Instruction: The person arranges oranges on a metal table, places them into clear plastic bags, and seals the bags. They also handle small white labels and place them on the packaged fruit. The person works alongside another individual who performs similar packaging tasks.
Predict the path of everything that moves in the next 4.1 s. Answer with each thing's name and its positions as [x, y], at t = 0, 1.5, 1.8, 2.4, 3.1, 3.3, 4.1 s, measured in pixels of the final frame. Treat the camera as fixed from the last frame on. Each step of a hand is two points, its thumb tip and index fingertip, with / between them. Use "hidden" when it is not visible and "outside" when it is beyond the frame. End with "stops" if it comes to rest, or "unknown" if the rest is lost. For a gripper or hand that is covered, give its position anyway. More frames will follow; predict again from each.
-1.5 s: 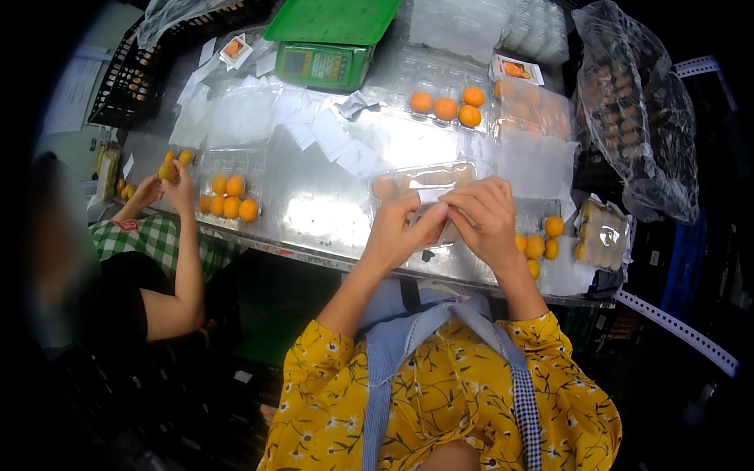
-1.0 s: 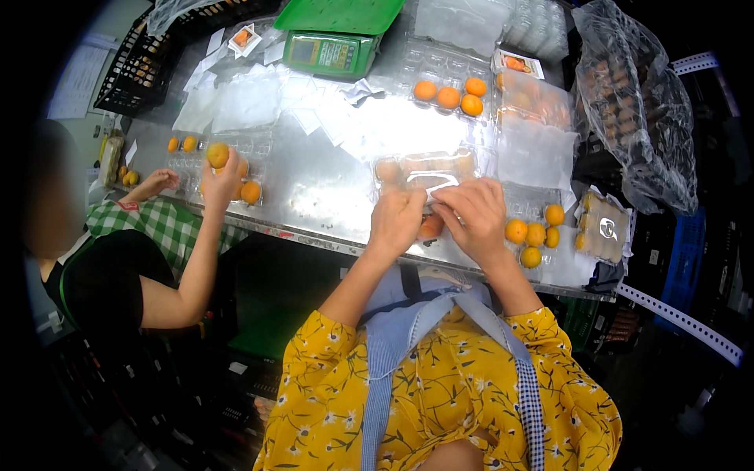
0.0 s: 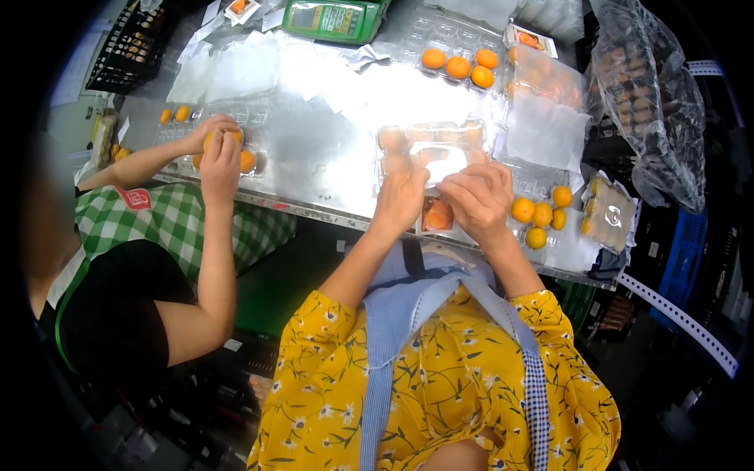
clear clamshell pack of oranges: [432, 159] [432, 159] [432, 159] [430, 161] [433, 172] [424, 180] [532, 354]
fruit picture label: [437, 214] [431, 166] [430, 165] [433, 162] [429, 161] [421, 167] [536, 353]
white label backing paper: hidden hidden hidden hidden [355, 209] [345, 228] hidden
left hand: [421, 167]/[422, 186] [408, 168]/[402, 174] [408, 168]/[403, 174] [405, 166]/[388, 165] [385, 169]/[377, 182] [376, 188]/[370, 187] [556, 280]/[564, 267]
right hand: [449, 190]/[447, 184] [461, 162]/[467, 162] [462, 160]/[467, 160] [473, 153]/[478, 151] [422, 199]/[415, 186] [415, 209]/[410, 195] [521, 370]/[522, 363]

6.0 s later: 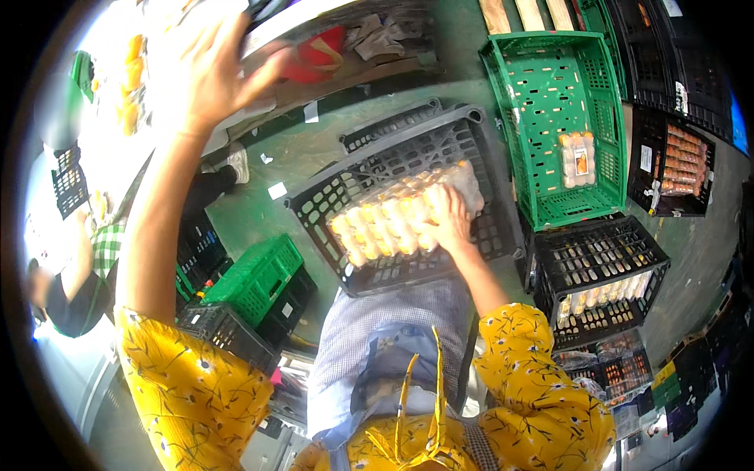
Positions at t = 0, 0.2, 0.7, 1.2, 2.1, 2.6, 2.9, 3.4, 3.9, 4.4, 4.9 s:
white label backing paper: hidden hidden hidden [271, 347] [137, 255] [147, 215] [141, 212] [133, 202] [143, 195] [133, 215] hidden
clear plastic clamshell box: [467, 188] [459, 191] [461, 211] [237, 351] [104, 180] [110, 163] [110, 163] [109, 158] [116, 151] [103, 172] [109, 162]
thin white foam sheet: hidden hidden hidden [237, 349] [103, 179] [110, 161] [110, 161] [102, 160] [103, 158] [85, 179] [98, 167]
left hand: [281, 47]/[253, 29] [302, 37]/[274, 13] [317, 42]/[287, 4] [244, 322]/[281, 299] [126, 227]/[132, 220] [133, 190]/[135, 187] [129, 185]/[131, 188] [125, 180]/[124, 187] [137, 176]/[133, 181] [123, 186]/[127, 190] [90, 137]/[96, 131]
right hand: [425, 222]/[445, 184] [452, 206]/[467, 180] [476, 230]/[502, 220] [267, 377]/[258, 374] [101, 168]/[115, 147] [119, 195]/[133, 193] [110, 192]/[103, 184] [111, 190]/[101, 180] [109, 178]/[104, 175] [72, 152]/[70, 148] [95, 180]/[87, 176]

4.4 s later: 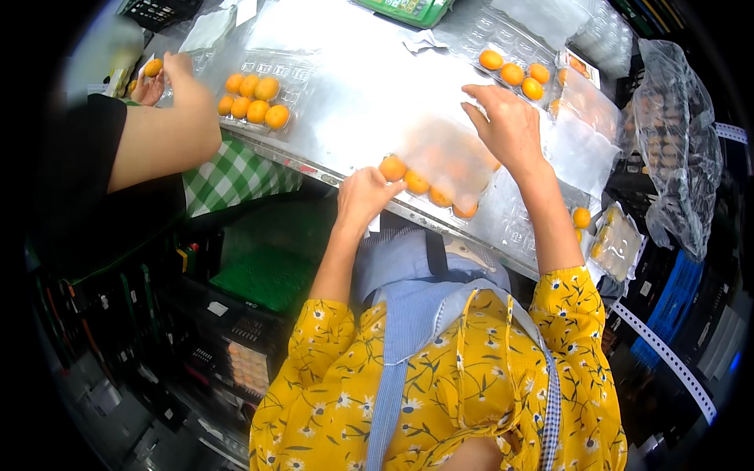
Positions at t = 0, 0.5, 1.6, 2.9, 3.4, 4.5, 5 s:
white label backing paper: [373, 223] hidden hidden [344, 173] [396, 226] hidden hidden
clear plastic clamshell box: [438, 172] [434, 161] [440, 162] [463, 163] stops
thin white foam sheet: [445, 161] [436, 154] [408, 102] stops
small greenish orange: hidden hidden [477, 180] [487, 146] [564, 185] [567, 208] [567, 208]
left hand: [402, 190]/[379, 184] [434, 88]/[422, 79] [433, 82]/[413, 88] [365, 122]/[334, 123] [413, 168]/[411, 161] [438, 161]/[435, 133] [437, 155]/[432, 130]
right hand: [470, 105]/[469, 92] [454, 186]/[456, 169] [507, 182]/[519, 170] [487, 156]/[493, 141] [565, 188]/[565, 180] [501, 178]/[506, 164] [462, 143]/[454, 119]

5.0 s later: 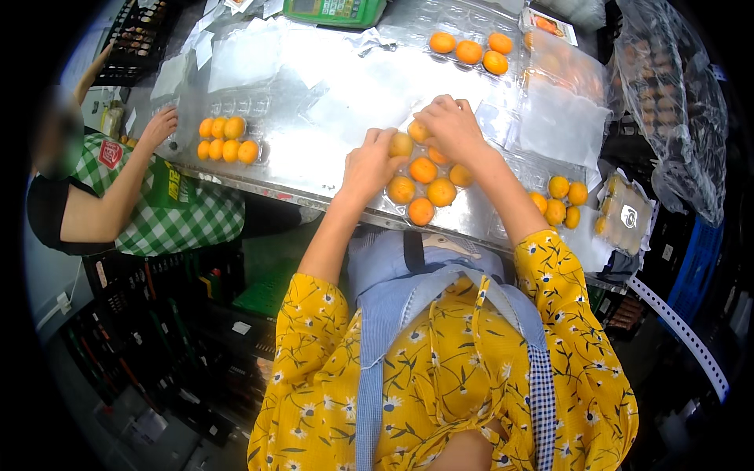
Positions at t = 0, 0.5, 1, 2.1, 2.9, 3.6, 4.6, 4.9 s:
white label backing paper: hidden [408, 221] [419, 232] [344, 237] hidden hidden hidden hidden
yellowish orange: [399, 145] [442, 178] [567, 240] stops
left hand: [405, 158]/[396, 133] [447, 186]/[430, 171] [441, 227]/[441, 215] [353, 234]/[351, 232] [368, 213]/[364, 202] [455, 206]/[451, 163] [375, 173]/[369, 157] [379, 173]/[375, 158]
right hand: [431, 139]/[417, 116] [447, 195]/[444, 165] [557, 241]/[578, 234] [571, 230]/[583, 223] [476, 183]/[479, 163] [475, 185]/[467, 169] unknown

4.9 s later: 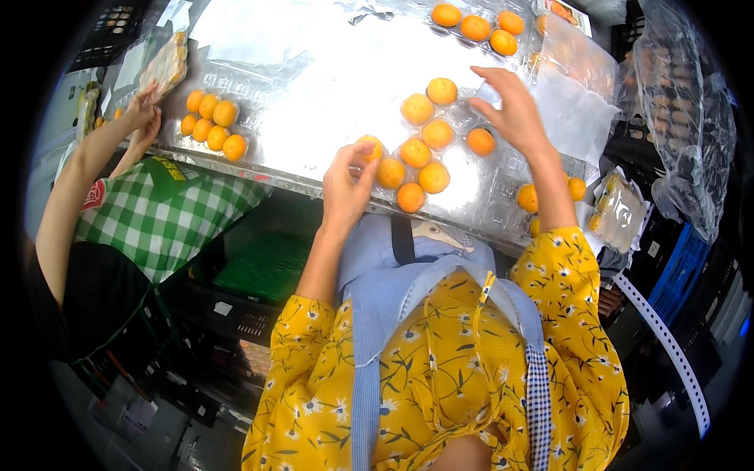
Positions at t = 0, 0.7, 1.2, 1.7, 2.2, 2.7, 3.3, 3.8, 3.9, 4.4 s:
orange: [417, 110] [711, 90] hidden hidden hidden hidden hidden hidden hidden hidden
orange: [437, 134] [437, 134] [437, 134] [446, 143] [437, 175] [432, 181] [429, 182] [434, 198] [436, 196] [449, 197]
left hand: [374, 163]/[370, 146] [360, 157]/[359, 144] [391, 180]/[386, 162] [370, 169]/[358, 151] [432, 193]/[420, 154] [434, 199]/[420, 162] [402, 171]/[428, 173] [407, 173]/[436, 187] [409, 173]/[438, 187] [430, 181]/[447, 194]
right hand: [479, 98]/[479, 68] [689, 89]/[703, 86] [505, 150]/[514, 124] [444, 157]/[460, 141] [442, 192]/[449, 159] [462, 179]/[463, 178] [461, 191]/[465, 178] [454, 205]/[451, 180] stops

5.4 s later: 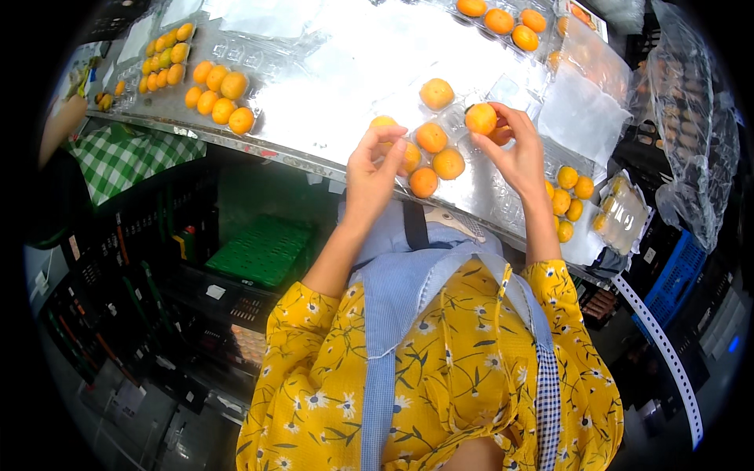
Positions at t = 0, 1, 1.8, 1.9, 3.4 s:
orange: [481, 119] [450, 117] stops
orange: [431, 138] [423, 146] [435, 154] [435, 153] [419, 131]
left hand: [406, 144]/[408, 131] [415, 150]/[419, 142] [438, 172]/[433, 132] [439, 173]/[432, 130] [373, 148]/[364, 107]
right hand: [474, 140]/[488, 108] [436, 162]/[435, 140] [440, 169]/[442, 133] [440, 169]/[442, 132] [428, 146]/[434, 119]

